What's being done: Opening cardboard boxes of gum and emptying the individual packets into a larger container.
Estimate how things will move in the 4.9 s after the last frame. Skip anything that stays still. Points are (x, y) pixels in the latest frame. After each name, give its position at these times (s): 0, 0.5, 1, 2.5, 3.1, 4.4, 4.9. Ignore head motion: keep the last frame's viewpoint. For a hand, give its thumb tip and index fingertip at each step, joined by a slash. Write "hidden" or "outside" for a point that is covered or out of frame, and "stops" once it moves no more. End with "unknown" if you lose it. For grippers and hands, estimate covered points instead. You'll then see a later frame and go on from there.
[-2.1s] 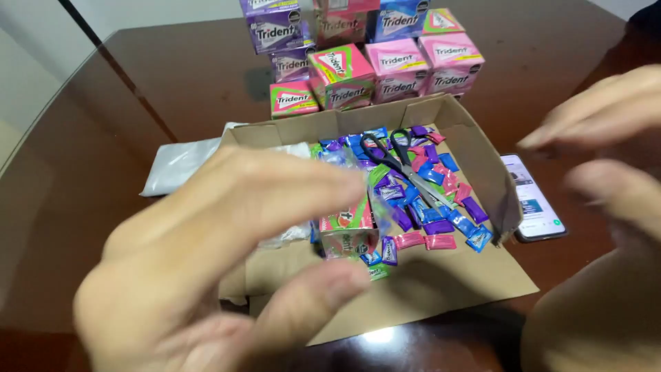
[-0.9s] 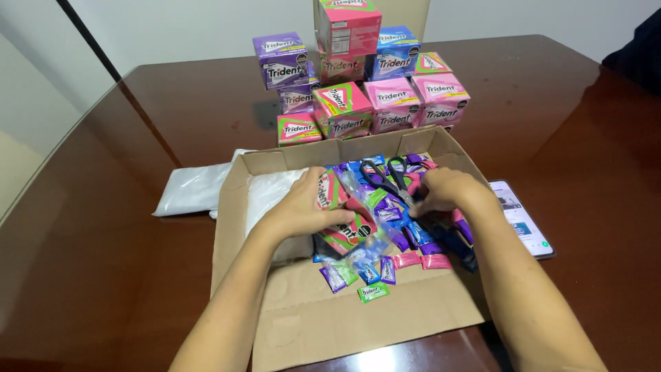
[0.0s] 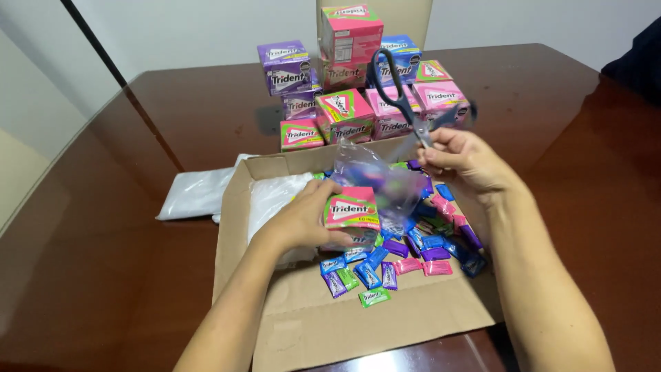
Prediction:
pink and green Trident gum box: (351, 217) (351, 213) (351, 221) (347, 206) (346, 209) (344, 192) (366, 187)
dark-handled scissors: (421, 129) (440, 138) (411, 178) (390, 170) (410, 166) (399, 243) (399, 243)
bunch of pink gum packets: hidden hidden hidden hidden hidden (321, 173) (341, 190)
left hand: (350, 251)/(341, 194) (356, 208)/(352, 213) (345, 209)/(338, 210) (340, 175)/(344, 180) (340, 178)/(339, 183) (305, 153)/(311, 161) (326, 170)/(317, 166)
right hand: (421, 155)/(418, 147) (413, 149)/(408, 151) (387, 200)/(387, 197) (374, 185)/(373, 190) (387, 177)/(388, 187) (354, 222)/(350, 158) (369, 215)/(368, 146)

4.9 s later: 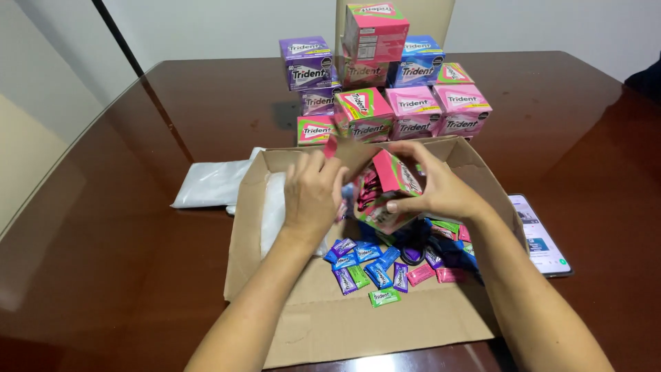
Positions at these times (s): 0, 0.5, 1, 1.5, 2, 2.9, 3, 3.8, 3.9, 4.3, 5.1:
pink and green Trident gum box: (384, 188) (364, 193) (378, 187) (391, 178) (408, 136) (346, 152) (353, 158) (374, 173) (374, 168) (381, 153) (368, 150)
bunch of pink gum packets: (368, 189) (377, 215) (389, 252) stops
left hand: (344, 169)/(335, 165) (381, 202)/(360, 156) (368, 186)/(368, 178) (357, 163)/(360, 169) (304, 139)/(318, 136) (346, 158)/(340, 160) (358, 166)/(352, 165) (381, 237)/(355, 138) (381, 231)/(359, 143) (397, 191)/(376, 160) (372, 165)/(361, 159)
right hand: (385, 216)/(388, 147) (375, 243)/(357, 181) (387, 241)/(377, 149) (389, 221)/(388, 145) (472, 125)/(443, 120) (385, 179)/(376, 149) (396, 178)/(378, 140) (377, 196)/(377, 167) (378, 189)/(375, 166) (410, 156)/(381, 142) (378, 176)/(380, 153)

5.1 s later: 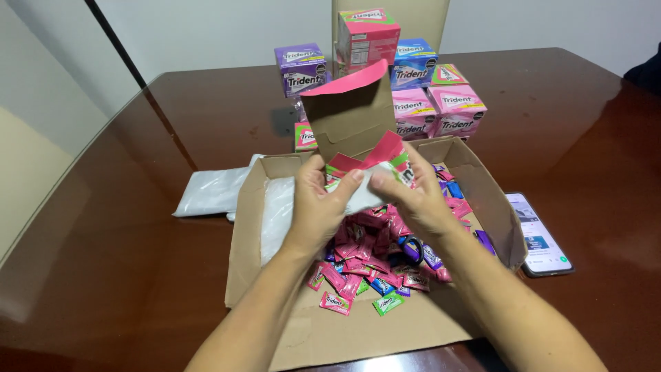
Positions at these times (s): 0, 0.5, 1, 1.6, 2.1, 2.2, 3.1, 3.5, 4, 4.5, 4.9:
pink and green Trident gum box: (358, 155) (374, 183) (362, 183) (371, 195) (371, 199) (372, 199) (365, 171) (357, 177) (355, 187) (358, 190) (361, 193)
left hand: (363, 169)/(352, 164) (364, 176)/(362, 163) (362, 184)/(362, 160) (368, 185)/(361, 160) (320, 158)/(336, 169) (318, 156)/(338, 168) (367, 181)/(358, 152) (365, 176)/(352, 154) (366, 183)/(355, 169) (371, 210)/(363, 161) (372, 210)/(366, 174)
right hand: (369, 180)/(371, 157) (375, 190)/(365, 169) (360, 222)/(364, 167) (369, 176)/(369, 157) (384, 171)/(382, 165) (385, 170)/(383, 163) (374, 179)/(382, 150) (365, 208)/(374, 145) (366, 208)/(360, 167) (372, 205)/(363, 160) (378, 199)/(361, 167)

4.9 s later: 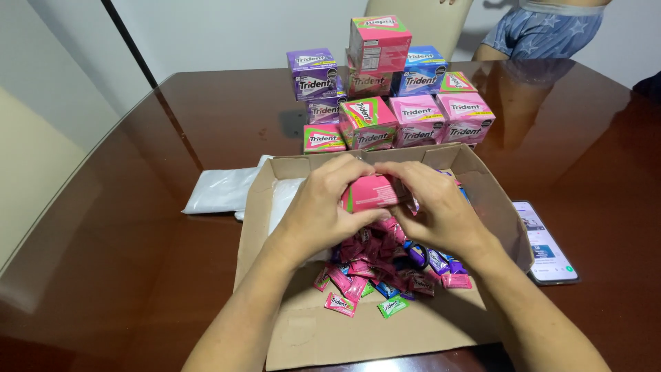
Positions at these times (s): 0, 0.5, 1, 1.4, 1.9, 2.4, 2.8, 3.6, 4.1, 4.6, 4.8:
pink and green Trident gum box: (372, 193) (376, 194) (379, 192) (377, 195) (357, 172) (202, 187) (188, 201) stops
clear plastic bag: hidden (369, 172) (369, 172) (369, 172) (369, 172) (369, 172) (369, 172) (394, 145) (370, 160) (363, 190) (356, 197)
left hand: (380, 211)/(375, 176) (388, 212)/(374, 185) (389, 211)/(367, 192) (390, 210)/(363, 198) (351, 170)/(347, 172) (214, 194)/(184, 192) (288, 165)/(263, 139) (376, 190)/(364, 183) (391, 210)/(378, 176) (338, 187)/(341, 183) (328, 191)/(348, 205)
right hand: (386, 201)/(371, 169) (387, 213)/(370, 174) (376, 210)/(376, 180) (375, 211)/(376, 188) (386, 200)/(377, 157) (408, 205)/(408, 195) (391, 211)/(387, 187) (419, 164)/(427, 123) (390, 191)/(400, 126) (401, 195)/(397, 154) (404, 210)/(403, 194)

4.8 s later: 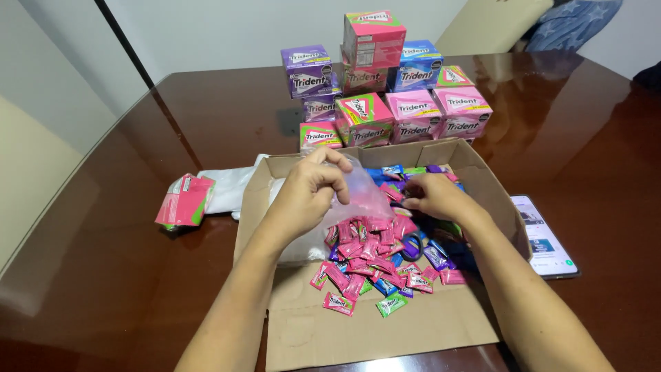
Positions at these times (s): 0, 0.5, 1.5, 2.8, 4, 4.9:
dark-handled scissors: (418, 225) (410, 217) (421, 221) (421, 221) (436, 163) (430, 152)
clear plastic bag: (351, 194) (338, 190) (343, 188) (350, 218) (341, 227) (341, 227)
left hand: (325, 188)/(346, 202) (315, 176)/(334, 183) (327, 182)/(345, 171) (331, 271)/(339, 180) (314, 120)/(299, 96) (316, 85)/(300, 63)
right hand: (403, 206)/(402, 190) (396, 214)/(393, 189) (397, 198)/(399, 200) (388, 228)/(385, 182) (438, 187)/(439, 178) (410, 170)/(409, 169)

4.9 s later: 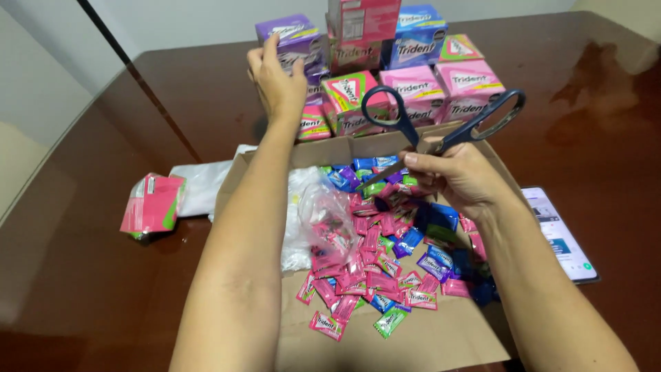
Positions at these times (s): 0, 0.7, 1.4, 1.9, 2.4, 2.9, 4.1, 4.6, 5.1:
dark-handled scissors: (429, 143) (426, 150) (573, 98) (495, 142) (469, 148) (464, 139) (409, 152) (419, 203) (427, 252)
purple Trident gum box: (291, 46) (299, 47) (380, 127) (385, 173) (367, 170) (361, 165) (335, 178) (304, 178) (353, 186)
left hand: (298, 61)/(279, 36) (309, 64)/(274, 34) (377, 169)/(361, 88) (387, 234)/(381, 140) (376, 226)/(362, 140) (374, 215)/(346, 129) (349, 216)/(323, 136) (320, 200)/(293, 127) (361, 232)/(351, 138)
right hand: (406, 162)/(405, 161) (407, 166)/(405, 165) (514, 109)/(486, 117) (443, 148)/(427, 171) (415, 161)/(403, 172) (420, 142)/(411, 165) (388, 174)/(404, 202) (434, 211)/(452, 209) (370, 215)/(364, 132)

